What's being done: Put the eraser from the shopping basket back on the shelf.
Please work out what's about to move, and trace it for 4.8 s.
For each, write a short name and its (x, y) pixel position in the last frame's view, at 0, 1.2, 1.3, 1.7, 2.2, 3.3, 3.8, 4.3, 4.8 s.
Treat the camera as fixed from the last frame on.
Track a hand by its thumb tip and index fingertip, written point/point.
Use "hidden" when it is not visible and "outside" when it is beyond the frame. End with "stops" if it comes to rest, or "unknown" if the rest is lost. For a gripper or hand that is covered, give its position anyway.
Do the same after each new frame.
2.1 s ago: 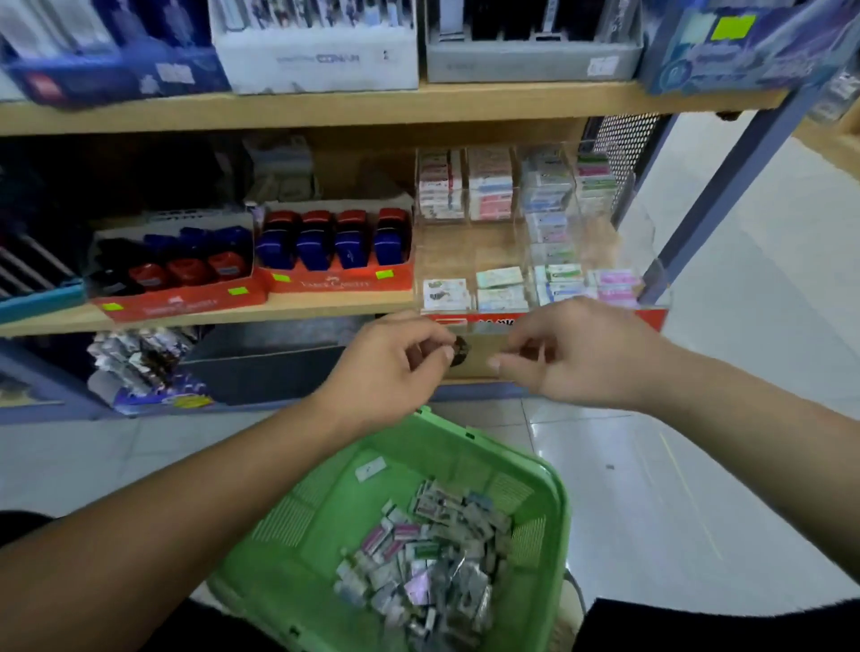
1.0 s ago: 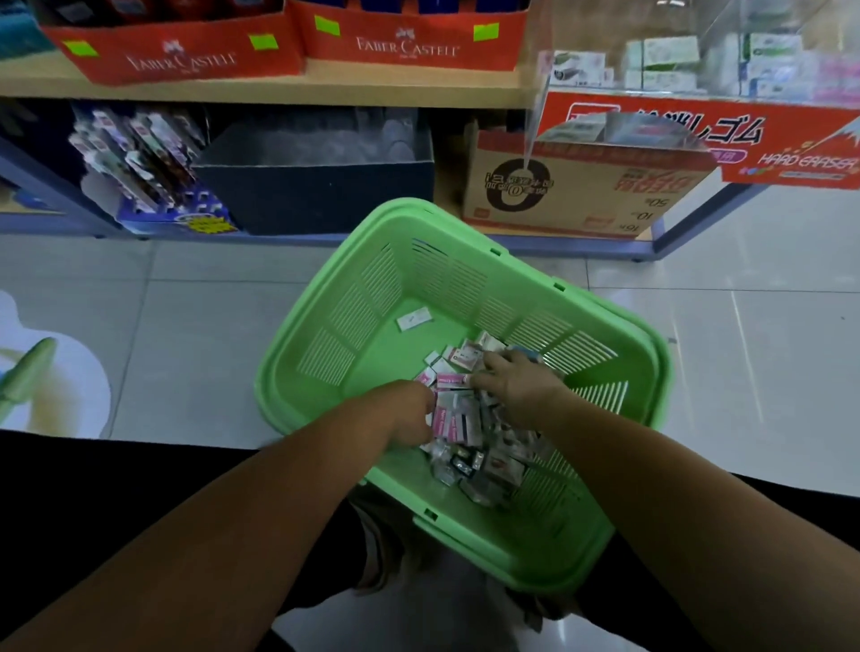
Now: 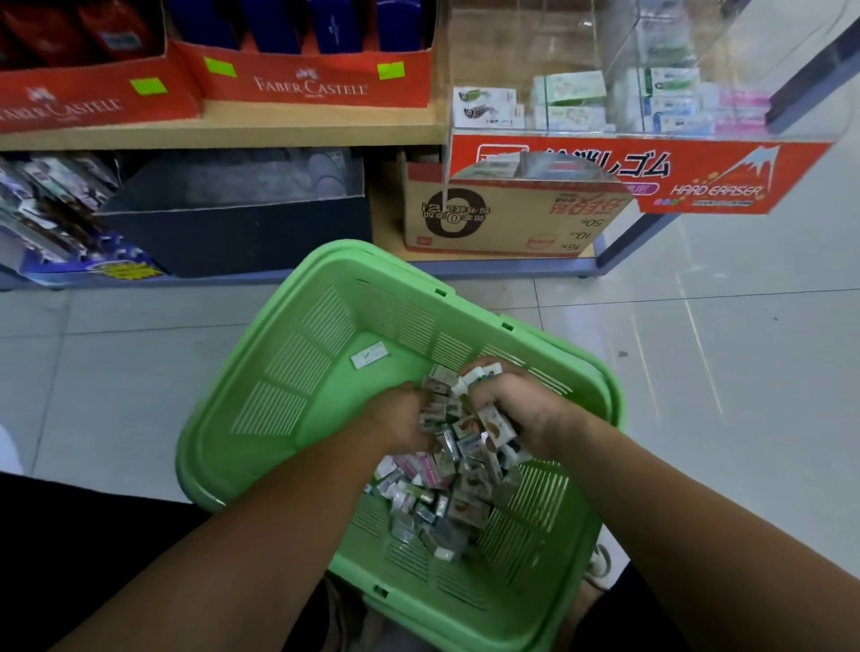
handful of assorted wrapped erasers: (486, 406) (584, 196) (584, 179) (622, 132) (744, 102) outside outside outside outside
small handful of pink and white erasers: (433, 411) (391, 181) (408, 160) (425, 148) (491, 201) hidden hidden hidden outside
white eraser with green band: hidden (470, 193) (477, 174) (521, 117) (626, 89) outside hidden hidden hidden
pale pink clear-wrapped eraser: hidden hidden hidden hidden hidden hidden hidden (796, 48) outside
left hand: (437, 449)/(433, 406) (464, 176)/(464, 152) (477, 149)/(481, 124) (525, 2)/(510, 86) (583, 128)/(576, 102) (819, 12)/outside (814, 118)/(793, 123) outside outside
right hand: (474, 415)/(462, 398) (486, 217)/(501, 140) (492, 199)/(504, 122) (530, 135)/(551, 70) (633, 101)/(661, 34) outside outside outside outside

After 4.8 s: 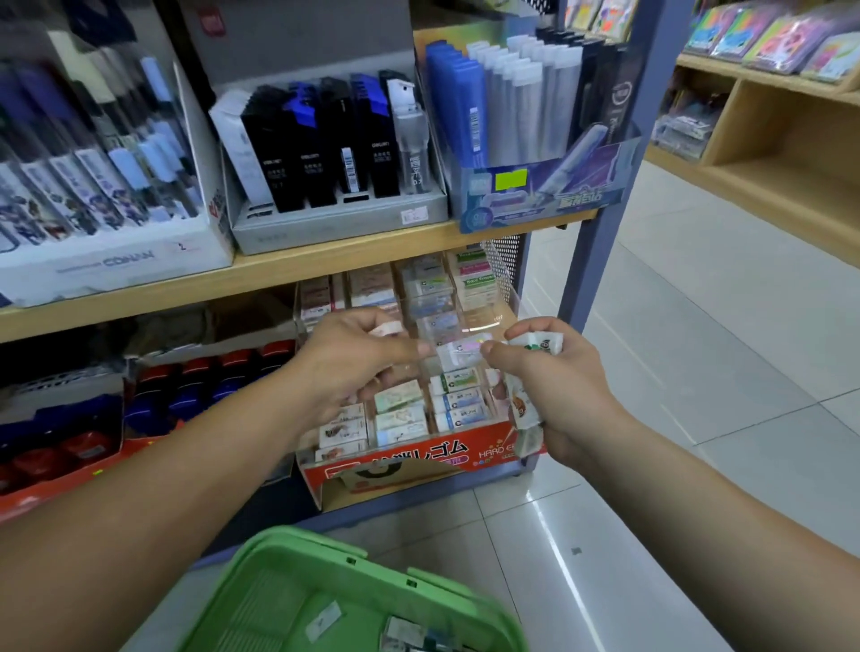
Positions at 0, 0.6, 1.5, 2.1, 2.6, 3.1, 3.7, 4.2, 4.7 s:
handful of assorted wrapped erasers: (529, 387) (524, 362) (490, 369) (502, 372) (502, 374) (579, 390) (565, 400) (500, 396) (468, 388)
small handful of pink and white erasers: (387, 329) hidden hidden hidden hidden hidden (407, 400) (376, 407) hidden
pale pink clear-wrapped eraser: (462, 352) (445, 339) hidden hidden hidden hidden hidden hidden hidden
white eraser with pink label: hidden (408, 320) (424, 348) (441, 341) (411, 361) (434, 382) (463, 398) stops
white eraser with green label: hidden hidden hidden hidden hidden hidden (437, 381) (428, 382) (389, 378)
left hand: (437, 345)/(417, 339) (430, 333)/(426, 320) (455, 377)/(463, 344) (423, 344)/(431, 357) (391, 358)/(405, 352) (446, 386)/(456, 387) (440, 367)/(467, 353) (413, 355)/(430, 335) (360, 379)/(371, 374)
right hand: (484, 346)/(503, 335) (493, 319)/(511, 308) (440, 343)/(456, 315) (459, 325)/(472, 316) (460, 335)/(474, 315) (522, 380)/(527, 365) (508, 376)/(513, 355) (447, 377)/(457, 354) (412, 359)/(425, 342)

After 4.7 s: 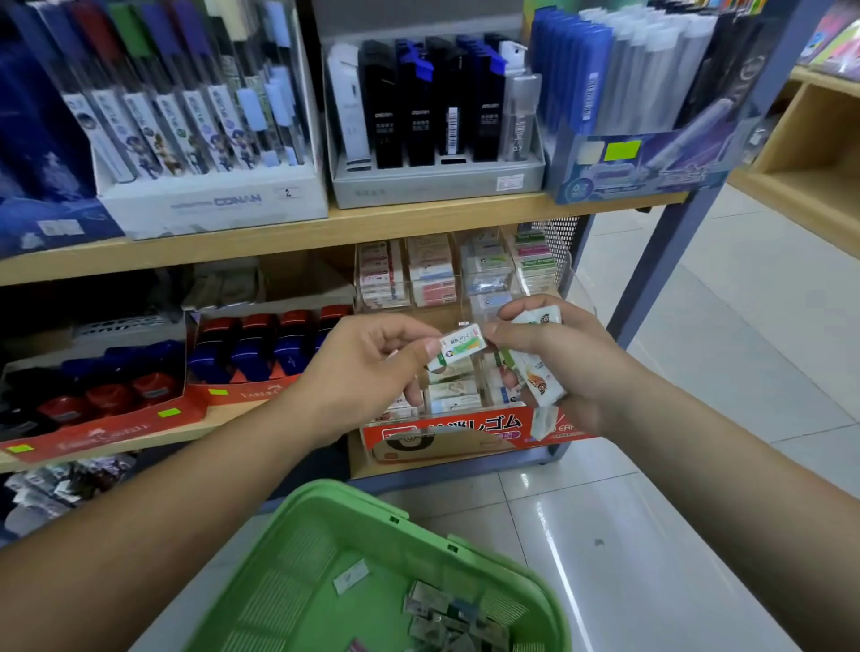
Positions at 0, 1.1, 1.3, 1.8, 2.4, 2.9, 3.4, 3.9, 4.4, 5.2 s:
handful of assorted wrapped erasers: (537, 363) (649, 358) (659, 359) (610, 364) (598, 358) (578, 328) (511, 361) (462, 360) (468, 372) (450, 379)
white eraser with green label: (458, 345) (569, 357) (578, 363) (511, 360) hidden hidden hidden hidden hidden hidden
white eraser with brown picture: hidden hidden hidden hidden hidden (522, 373) (451, 362) (391, 382) (396, 385) (374, 383)
left hand: (431, 344)/(441, 341) (558, 335)/(561, 344) (561, 342)/(564, 351) (497, 337)/(501, 343) (519, 343)/(517, 345) (502, 389)/(508, 377) (443, 380)/(447, 361) (380, 365)/(388, 363) (393, 385)/(394, 369) (363, 328)/(393, 305)
right hand: (485, 329)/(495, 315) (605, 314)/(618, 306) (619, 309)/(628, 300) (574, 319)/(584, 308) (560, 309)/(567, 300) (555, 291)/(568, 281) (464, 332)/(482, 316) (418, 315)/(434, 321) (413, 344)/(432, 332) (393, 366)/(409, 343)

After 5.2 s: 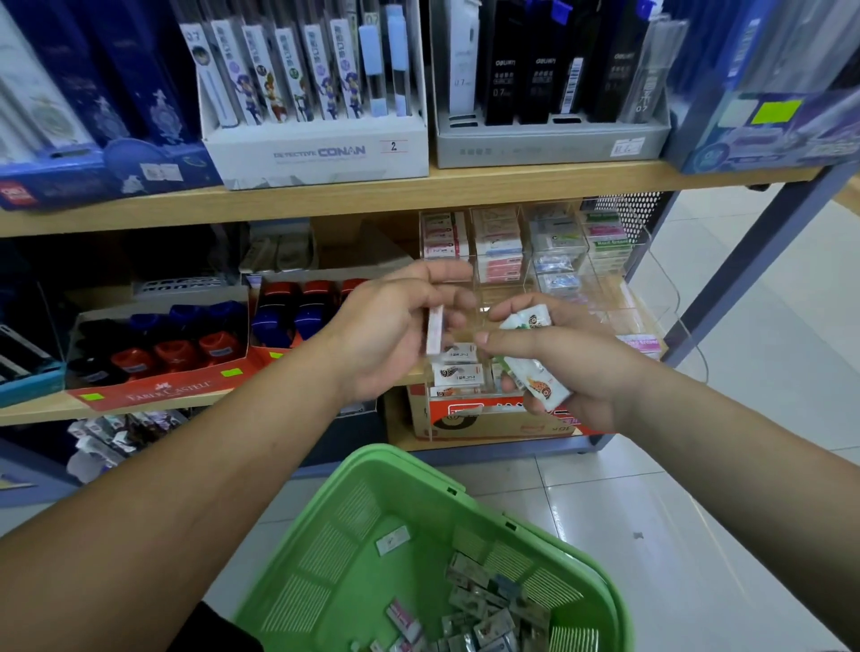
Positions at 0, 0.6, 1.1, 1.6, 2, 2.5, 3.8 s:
handful of assorted wrapped erasers: (532, 358) (548, 340) (644, 344) (753, 352) (730, 360) (694, 335) (526, 330)
eraser with bright pink band: (435, 329) (474, 339) (524, 338) (657, 339) (678, 350) (658, 351) hidden
left hand: (442, 299)/(473, 277) (460, 329)/(478, 300) (508, 340)/(515, 323) (637, 329)/(642, 319) (677, 320)/(685, 315) (618, 323)/(593, 307) (447, 376)/(463, 381)
right hand: (474, 340)/(488, 317) (496, 319)/(518, 294) (595, 297)/(592, 293) (726, 297)/(736, 308) (733, 284)/(709, 312) (678, 277)/(673, 293) (518, 325)/(505, 296)

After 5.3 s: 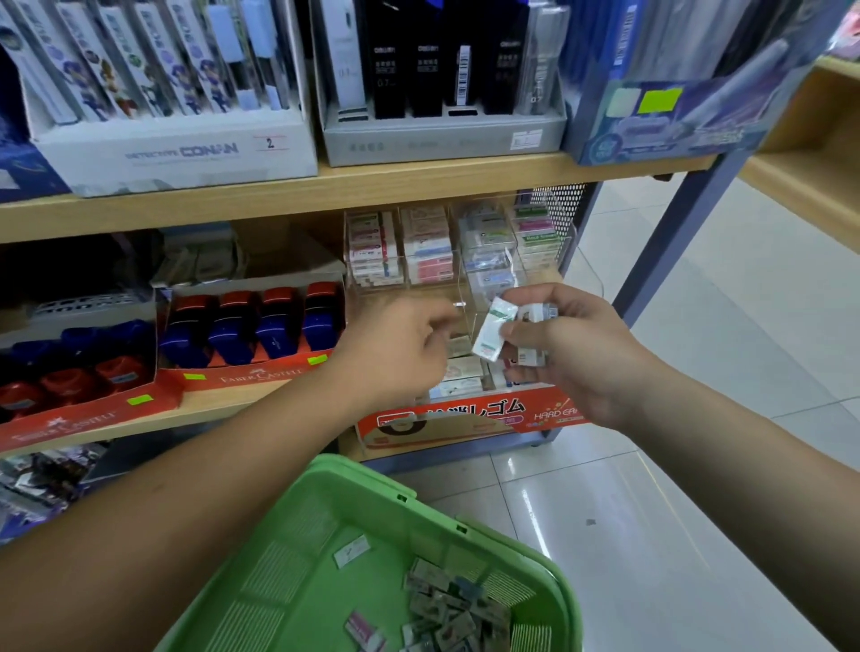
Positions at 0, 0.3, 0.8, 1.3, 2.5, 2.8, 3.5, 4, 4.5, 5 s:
handful of assorted wrapped erasers: (532, 333) (524, 334) (519, 334) (583, 315) (609, 332) (592, 330) hidden hidden hidden hidden
white eraser with green label: (494, 328) (472, 319) (462, 334) (481, 325) (527, 372) stops
white eraser with brown picture: hidden hidden hidden hidden (554, 322) (528, 306) (396, 363) (392, 360) stops
pale blue wrapped eraser: hidden hidden hidden hidden hidden hidden (422, 335) (407, 334) (499, 279) (499, 273)
left hand: (443, 333)/(464, 319) (476, 338)/(478, 305) (467, 324)/(467, 305) (468, 328)/(469, 307) (511, 351)/(524, 335) (534, 327)/(546, 302) (386, 363)/(378, 359) (409, 344)/(409, 321) (484, 279)/(494, 271) (474, 268)/(492, 258)
right hand: (499, 330)/(500, 303) (486, 315)/(491, 305) (480, 314)/(483, 305) (573, 293)/(568, 271) (572, 311)/(571, 298) (542, 319)/(544, 307) (421, 334)/(428, 315) (420, 324)/(423, 321) (550, 276)/(548, 269) (550, 287)/(547, 283)

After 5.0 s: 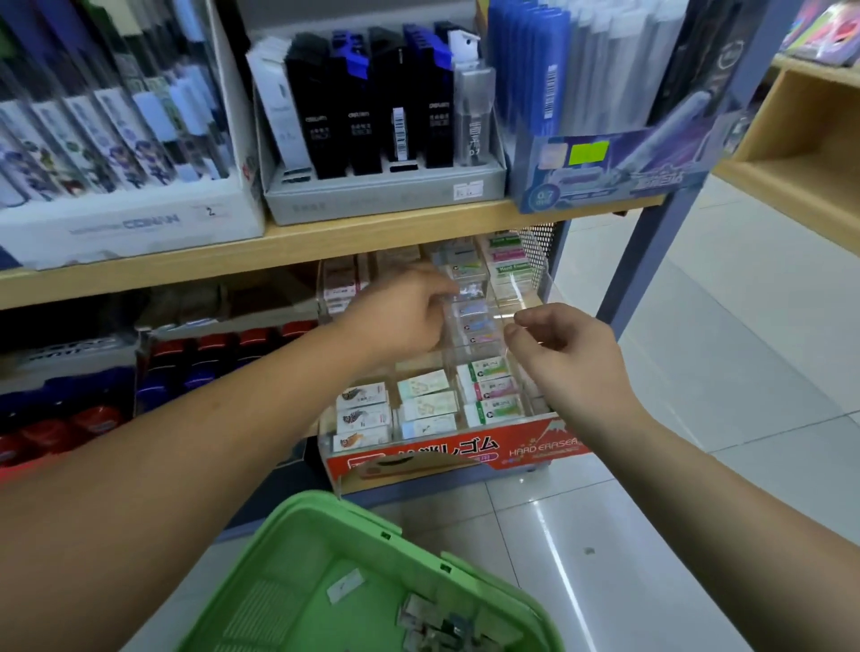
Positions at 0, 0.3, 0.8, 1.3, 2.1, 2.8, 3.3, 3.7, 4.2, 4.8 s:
green plastic shopping basket: (374, 612) (374, 612) outside outside stops
handful of blue and white erasers: hidden hidden hidden hidden hidden hidden outside outside outside (382, 514)
small handful of pink and white erasers: hidden hidden hidden hidden hidden hidden outside outside outside (282, 554)
left hand: (443, 305)/(462, 293) (343, 450)/(357, 441) outside outside outside outside outside outside outside (322, 500)/(321, 504)
right hand: (514, 324)/(513, 319) (373, 495)/(382, 489) (471, 623)/(484, 565) outside outside/(393, 644) outside outside outside outside/(307, 651) (296, 523)/(331, 466)

